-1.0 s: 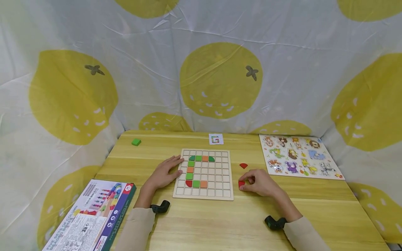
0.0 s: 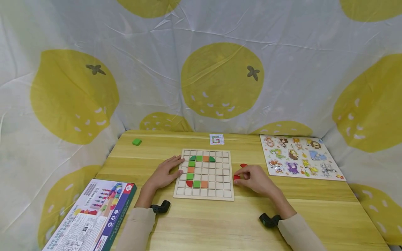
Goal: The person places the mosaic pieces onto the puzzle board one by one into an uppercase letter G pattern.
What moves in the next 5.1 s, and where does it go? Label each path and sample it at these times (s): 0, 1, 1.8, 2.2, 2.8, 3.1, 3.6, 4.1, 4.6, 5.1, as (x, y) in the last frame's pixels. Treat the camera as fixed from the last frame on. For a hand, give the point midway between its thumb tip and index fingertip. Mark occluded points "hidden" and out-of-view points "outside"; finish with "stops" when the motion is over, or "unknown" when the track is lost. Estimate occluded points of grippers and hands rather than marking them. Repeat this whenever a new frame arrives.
red quarter-circle mosaic piece: (236, 178) (215, 180) (211, 183) stops
right hand: (230, 180) (208, 183) (205, 187) (206, 187) (216, 180) (225, 179) (240, 179) (249, 183) (253, 190) (253, 189)

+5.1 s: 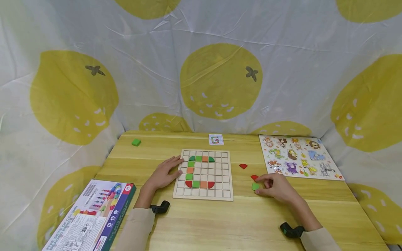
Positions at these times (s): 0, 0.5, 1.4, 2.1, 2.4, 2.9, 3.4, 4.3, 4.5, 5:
green square mosaic piece: (255, 186) (255, 187) (248, 179) (228, 172) (219, 174) (212, 176) stops
right hand: (252, 189) (253, 189) (245, 182) (225, 176) (215, 178) (209, 179) (208, 180) (218, 176) (226, 176) (244, 176)

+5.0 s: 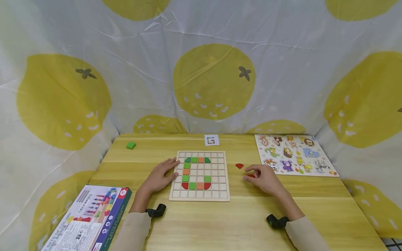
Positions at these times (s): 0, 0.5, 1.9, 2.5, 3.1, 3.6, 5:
red quarter-circle mosaic piece: (251, 176) (250, 177) (241, 173) (226, 171) (210, 171) stops
right hand: (240, 176) (247, 179) (236, 175) (221, 173) (205, 173) (202, 174) (221, 168)

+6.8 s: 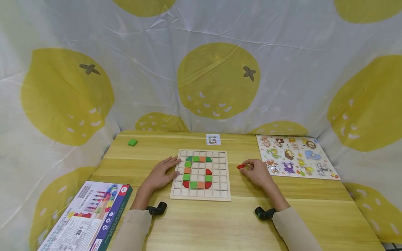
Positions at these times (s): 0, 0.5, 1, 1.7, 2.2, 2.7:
red quarter-circle mosaic piece: (241, 167) (238, 166) (226, 166) (207, 168) (203, 170) hidden
right hand: (237, 168) (234, 168) (222, 168) (204, 169) (199, 172) unknown

